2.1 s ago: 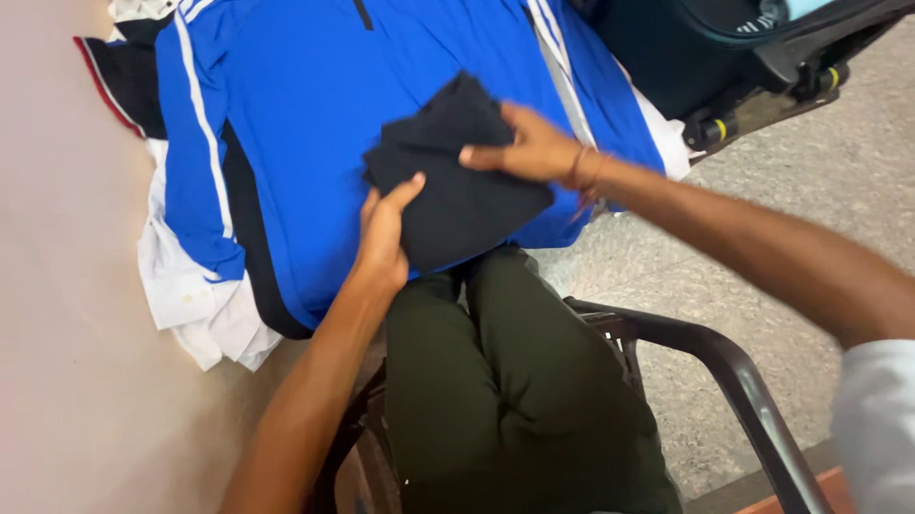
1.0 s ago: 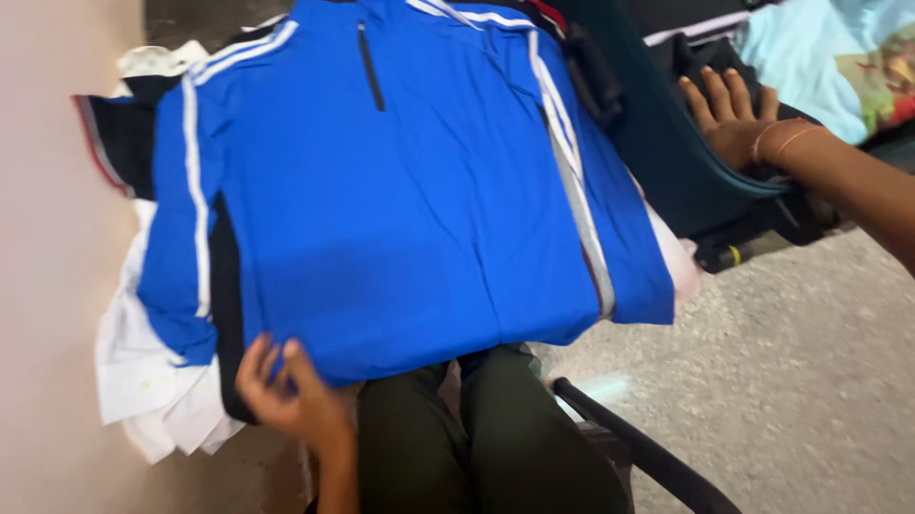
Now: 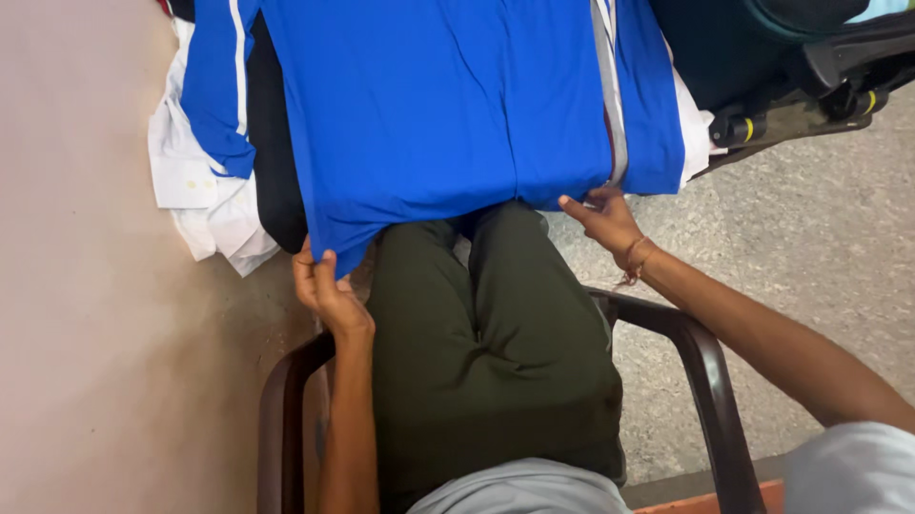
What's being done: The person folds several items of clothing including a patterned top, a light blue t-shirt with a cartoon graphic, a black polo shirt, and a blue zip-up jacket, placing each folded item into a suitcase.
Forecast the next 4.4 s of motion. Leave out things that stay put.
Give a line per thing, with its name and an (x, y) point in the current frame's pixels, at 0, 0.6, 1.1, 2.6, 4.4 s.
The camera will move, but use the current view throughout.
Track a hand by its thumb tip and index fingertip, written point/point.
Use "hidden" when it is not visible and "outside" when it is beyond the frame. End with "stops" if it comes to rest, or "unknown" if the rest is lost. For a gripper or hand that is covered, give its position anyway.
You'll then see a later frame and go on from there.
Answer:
blue zip-up jacket with white stripes: (436, 79) (439, 100) (436, 157) (419, 123) (429, 126)
left hand: (324, 251)/(321, 246) (232, 210)/(238, 209) (286, 321)/(277, 326) (506, 172)/(503, 149) (552, 286)/(557, 266)
right hand: (564, 200)/(590, 192) (636, 154)/(641, 167) (628, 247)/(643, 216) (528, 176)/(528, 181) outside

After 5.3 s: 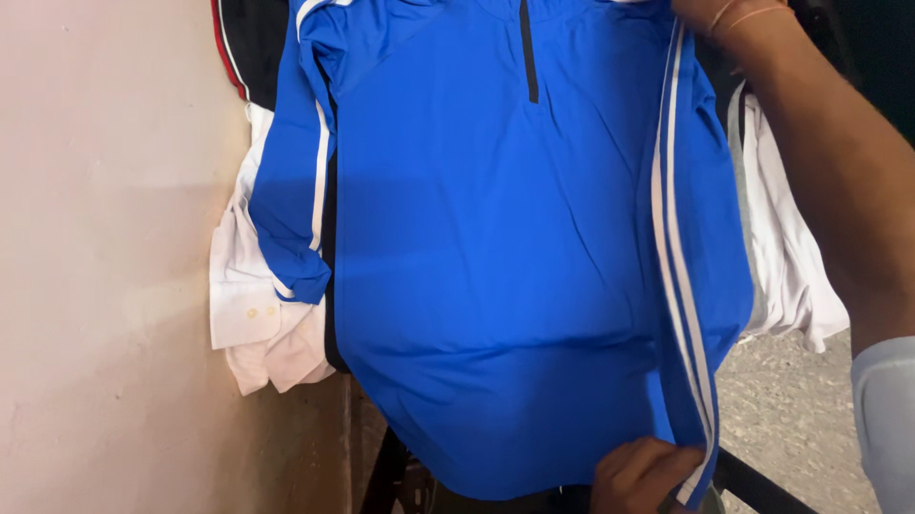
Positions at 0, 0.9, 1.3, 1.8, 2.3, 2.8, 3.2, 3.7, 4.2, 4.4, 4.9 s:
blue zip-up jacket with white stripes: (529, 236) (548, 238) (540, 247) (524, 242) (522, 241) (533, 258) (536, 241) (543, 229) (544, 239) (549, 253) (542, 247)
left hand: (692, 481)/(694, 456) (646, 501)/(635, 480) (606, 512)/(602, 496) (586, 513)/(551, 437) outside/(568, 473) (434, 418)/(386, 403) (425, 406)/(410, 391) (430, 407)/(417, 392) (435, 424)/(398, 405) (476, 408)/(468, 365) (504, 341)/(530, 335)

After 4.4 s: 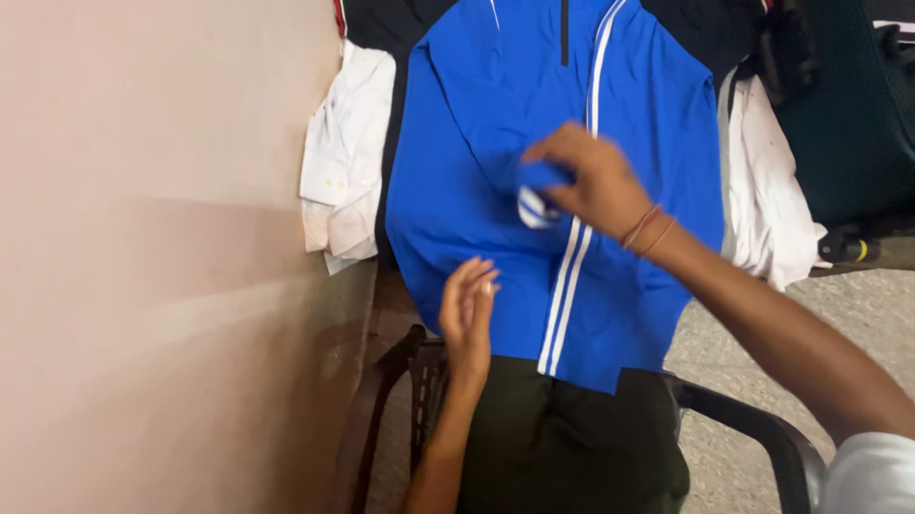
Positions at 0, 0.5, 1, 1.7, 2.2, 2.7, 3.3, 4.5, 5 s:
blue zip-up jacket with white stripes: (550, 171) (545, 179) (540, 186) (538, 182) (540, 182) (568, 188) (557, 182) (542, 177) (542, 178)
left hand: (478, 281)/(474, 258) (505, 247)/(527, 250) (503, 276)/(515, 270) (507, 316)/(496, 309) (457, 97)/(419, 89) (417, 28)/(405, 22) (442, 99)/(402, 72) (436, 175)/(425, 181) (446, 189)/(433, 192)
right hand: (540, 184)/(529, 155) (534, 304)/(523, 272) (542, 247)/(519, 254) (537, 291)/(541, 273) (520, 77)/(523, 70) outside/(499, 0) (505, 77)/(518, 63) (501, 200)/(513, 211) (515, 221)/(535, 189)

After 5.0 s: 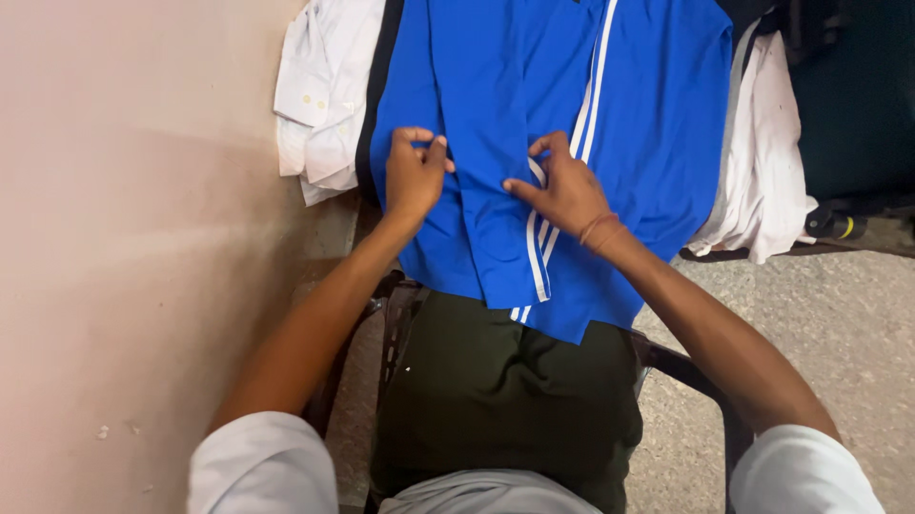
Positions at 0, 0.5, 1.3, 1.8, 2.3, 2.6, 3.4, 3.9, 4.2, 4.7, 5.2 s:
blue zip-up jacket with white stripes: (546, 143) (550, 129) (573, 133) (571, 150) (566, 149) (564, 149) (551, 135) (530, 144) (531, 143) (528, 139) (530, 151)
left hand: (442, 137)/(428, 138) (396, 202)/(376, 195) (479, 247)/(470, 215) (513, 320)/(543, 278) (560, 359)/(578, 326) (639, 306)/(655, 297) (606, 296)/(615, 288) (504, 319)/(510, 329) (506, 319)/(514, 319) (477, 263)/(457, 245) (476, 297)/(459, 303)
right hand: (509, 183)/(535, 153) (443, 3)/outside outside outside unknown

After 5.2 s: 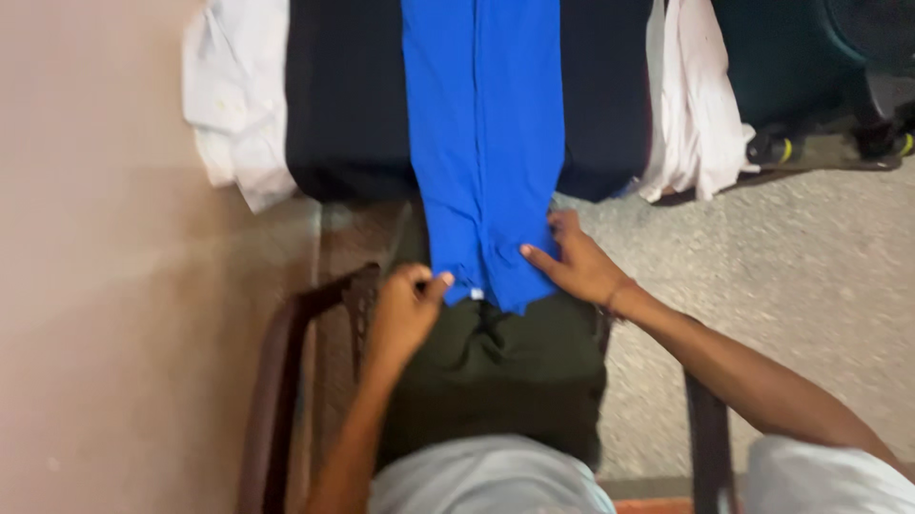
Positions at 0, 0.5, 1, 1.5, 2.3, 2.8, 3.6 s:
blue zip-up jacket with white stripes: (483, 121) (495, 155) (486, 209) (476, 152) (482, 118) (490, 71) (486, 44)
left hand: (450, 276)/(435, 285) (437, 303)/(430, 308) (435, 403)/(429, 402) (393, 144)/(409, 160) (433, 242)/(417, 236) (435, 113)/(436, 118) (429, 19)/(408, 34)
right hand: (526, 253)/(549, 220) (558, 263)/(568, 249) (566, 361)/(564, 314) (572, 129)/(561, 132) (543, 239)/(556, 222) (615, 122)/(607, 129) (527, 20)/(558, 25)

